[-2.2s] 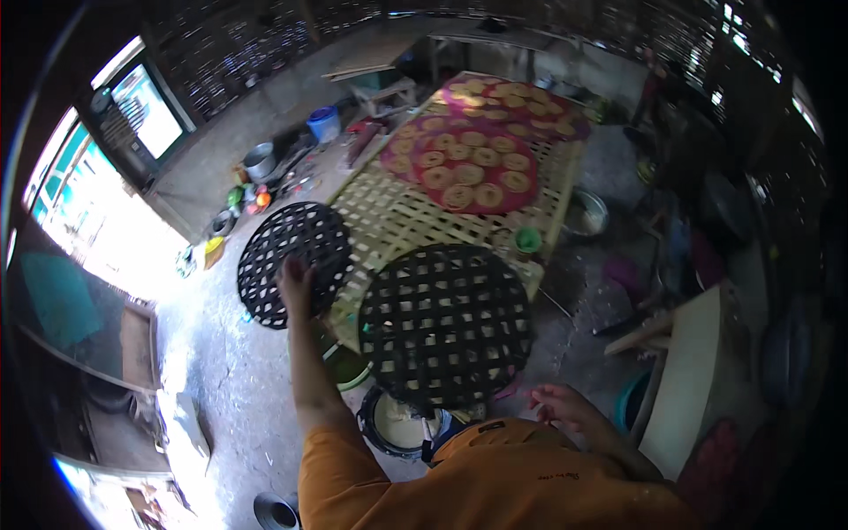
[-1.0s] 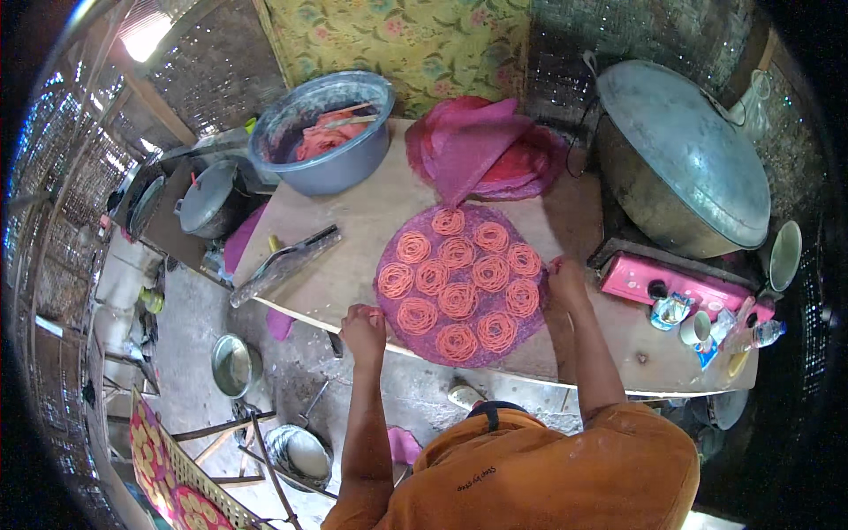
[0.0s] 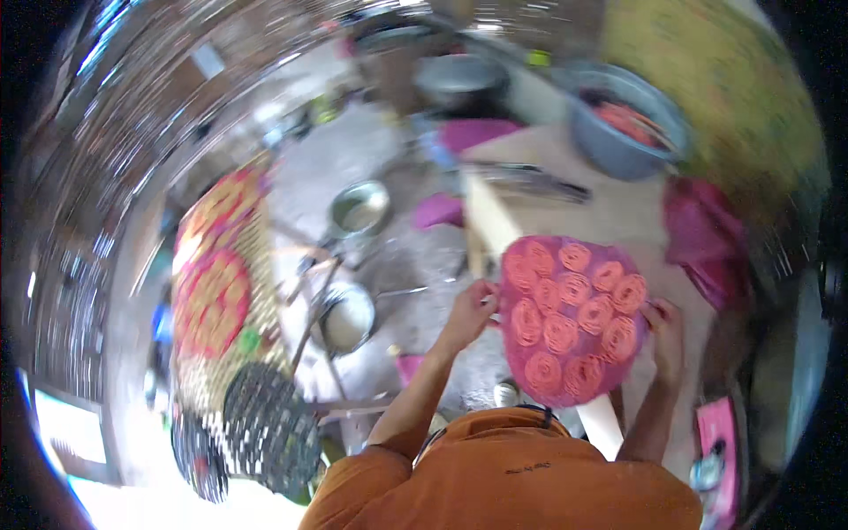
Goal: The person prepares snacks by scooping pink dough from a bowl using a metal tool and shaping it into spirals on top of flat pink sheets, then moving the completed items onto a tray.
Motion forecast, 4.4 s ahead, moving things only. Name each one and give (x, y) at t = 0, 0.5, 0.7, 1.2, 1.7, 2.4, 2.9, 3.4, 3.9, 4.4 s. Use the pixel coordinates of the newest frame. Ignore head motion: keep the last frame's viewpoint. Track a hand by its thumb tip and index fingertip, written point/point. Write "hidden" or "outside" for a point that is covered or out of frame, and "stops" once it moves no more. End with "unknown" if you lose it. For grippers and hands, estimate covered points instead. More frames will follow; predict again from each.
purple mesh sheet with dough spirals: (572, 319) (250, 411) (258, 428) (273, 425) stops
small green cup: (249, 341) (249, 341) (249, 341) (249, 341) (265, 326) (228, 370) (229, 372) (253, 371) stops
small dark red cup: (201, 470) (201, 470) (201, 470) (201, 470) (196, 460) (189, 462) (197, 473) (188, 477) (270, 488) (279, 489)
left hand: (499, 296)/(498, 294) (193, 418)/(197, 417) (216, 442)/(222, 444) (237, 449)/(239, 450) (207, 462)/(193, 465) (197, 457)/(181, 462) (204, 464)/(194, 472) (195, 469)/(184, 476) (290, 490)/(265, 485) (265, 486)/(241, 486)
right hand: (647, 306)/(645, 309) (291, 351)/(294, 351) (287, 391)/(292, 393) (325, 401)/(332, 404) (270, 308)/(271, 304) (230, 354)/(229, 350) (233, 354)/(232, 349) (258, 349)/(256, 343) (271, 358)/(270, 353) (275, 360)/(277, 356)

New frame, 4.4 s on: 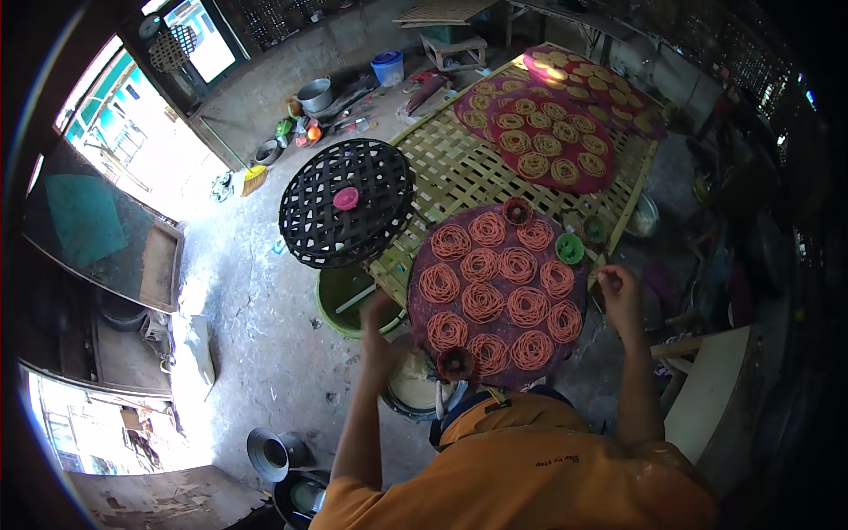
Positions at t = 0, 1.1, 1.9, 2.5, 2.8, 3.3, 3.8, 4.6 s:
round black lattice tray: (344, 203) (342, 199) (445, 233) (253, 307) (264, 308) (458, 281) (492, 288) (498, 290)
small dark red cup: (517, 212) (517, 212) (504, 207) (494, 203) (421, 249) hidden hidden hidden
small pink cup: (346, 199) (343, 193) (438, 218) (250, 289) (257, 291) (474, 279) (509, 288) (496, 286)
left hand: (412, 327)/(384, 297) (300, 232)/(304, 232) (332, 320)/(335, 295) (237, 418)/(222, 396) (244, 421)/(230, 399) (381, 371)/(363, 350) (417, 344)/(403, 328) (378, 279)/(377, 283)
right hand: (602, 276)/(603, 273) (646, 301)/(644, 302) (612, 268)/(606, 267) (485, 222)/(482, 186) (422, 267)/(408, 223) (562, 233)/(553, 222) (581, 268)/(584, 256) (629, 311)/(628, 311)

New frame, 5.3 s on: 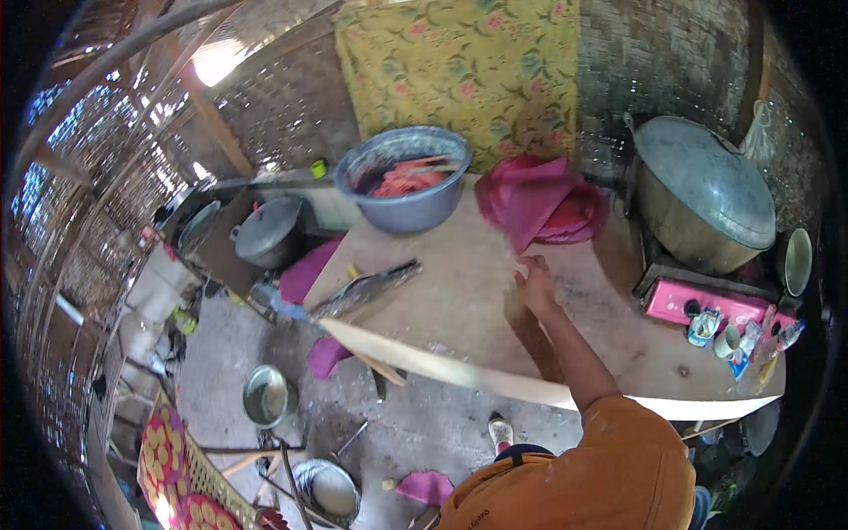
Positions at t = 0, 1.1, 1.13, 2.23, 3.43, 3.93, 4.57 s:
folded pink mesh sheets: (530, 199) (539, 185) (535, 190) (547, 162) (554, 197) stops
wooden dough press with brass nozzle: (366, 289) (366, 289) (366, 289) (363, 287) (400, 260) (466, 297) (455, 287)
left hand: (266, 516)/(275, 514) (414, 299)/(412, 294) (415, 298)/(414, 293) (407, 279)/(409, 271) (352, 206)/(381, 194) (423, 229)/(433, 245) (409, 230)/(415, 246)
right hand: (518, 276)/(519, 265) (580, 190)/(581, 191) (580, 198)/(581, 200) (577, 161)/(579, 163) (419, 315)/(441, 292) (491, 299)/(488, 344) (477, 292)/(490, 331)

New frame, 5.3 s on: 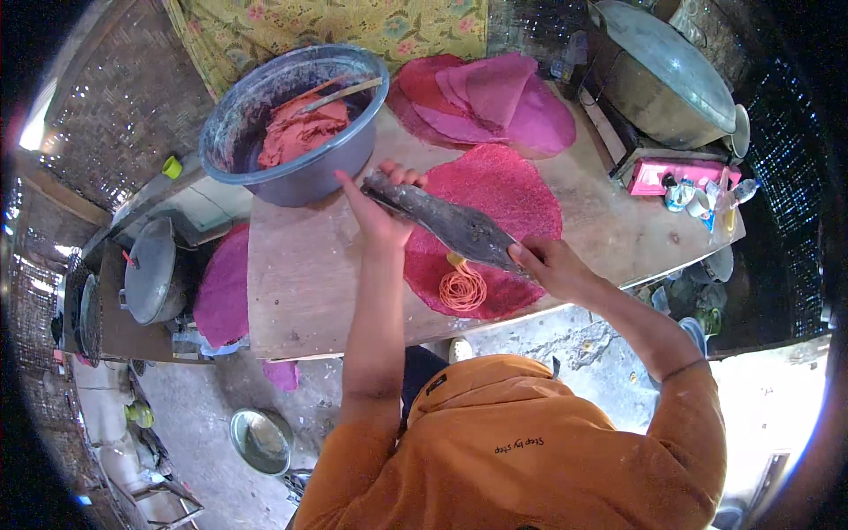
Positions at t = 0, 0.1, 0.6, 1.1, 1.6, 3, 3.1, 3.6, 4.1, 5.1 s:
wooden dough press with brass nozzle: (454, 227) (458, 225) (460, 224) (481, 210) (351, 314) (106, 275) (141, 272) (169, 263) (135, 233) (146, 221)
metal knife with wooden handle: (339, 94) (339, 94) (339, 94) (339, 94) (339, 94) (304, 113) (297, 107) (300, 109) (289, 113) (152, 199)
left hand: (348, 163)/(383, 171) (363, 181)/(409, 177) (437, 240)/(446, 245) (448, 323)/(424, 277) (404, 335)/(395, 303) (87, 304)/(83, 281) (145, 269)/(138, 260) (186, 255)/(169, 250) (146, 228)/(137, 224) (169, 212)/(150, 201)
right hand: (514, 251)/(522, 262) (519, 248)/(525, 260) (517, 249)/(523, 260) (539, 249)/(539, 256) (451, 296)/(471, 273) (328, 92)/(328, 75) (316, 100)/(314, 92) (310, 107)/(307, 106) (303, 93)/(297, 94) (150, 190)/(141, 168)

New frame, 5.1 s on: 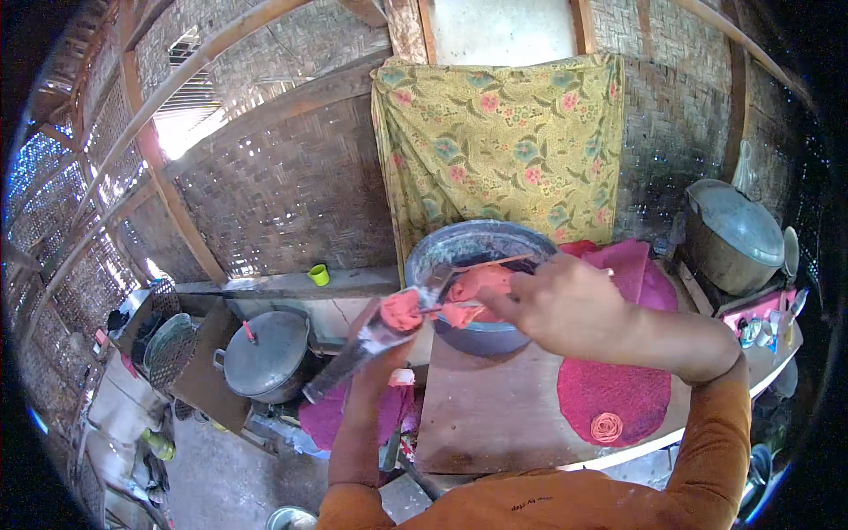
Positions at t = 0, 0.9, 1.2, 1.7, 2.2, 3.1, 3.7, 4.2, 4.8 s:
wooden dough press with brass nozzle: (391, 322) (372, 322) (366, 314) (437, 349) (619, 379) (706, 367) (670, 375) (673, 368) (661, 379)
metal knife with wooden handle: (457, 313) (438, 304) (433, 336) (514, 291) stops
left hand: (420, 325)/(403, 308) (396, 319)/(383, 304) (388, 311)/(371, 296) (396, 314)/(403, 309) (597, 403)/(591, 387) (655, 275)/(693, 263) (600, 321)/(629, 317) (596, 318)/(625, 317) (594, 328)/(614, 332)
right hand: (522, 312)/(507, 293) (488, 341)/(463, 310) (486, 350)/(462, 325) (512, 350)/(468, 382) (668, 380)/(685, 319) (741, 378)/(697, 421) (707, 373)/(687, 401) (713, 371)/(699, 399) (693, 389)/(685, 413)

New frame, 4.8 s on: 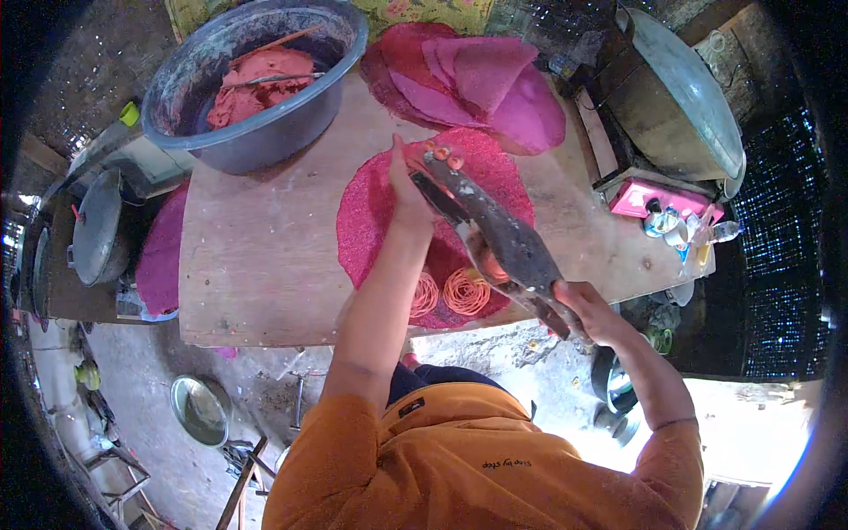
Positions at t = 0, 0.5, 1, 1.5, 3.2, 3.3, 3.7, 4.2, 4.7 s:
wooden dough press with brass nozzle: (504, 246) (541, 219) (549, 210) (531, 220) (516, 164) (516, 164) (479, 178) (475, 174) (471, 182)
left hand: (395, 135)/(426, 147) (431, 114)/(466, 123) (431, 103)/(468, 112) (435, 120)/(459, 134) (396, 69)/(428, 90) (390, 69)/(422, 89) (349, 107)/(379, 116) (347, 102)/(370, 114) (355, 116)/(373, 133)
right hand: (559, 283)/(543, 309) (596, 238)/(577, 281) (607, 242)/(593, 280) (584, 250)/(575, 283) (565, 181)/(557, 213) (565, 181)/(555, 216) (538, 180)/(544, 234) (536, 179)/(544, 228) (525, 189)/(530, 222)

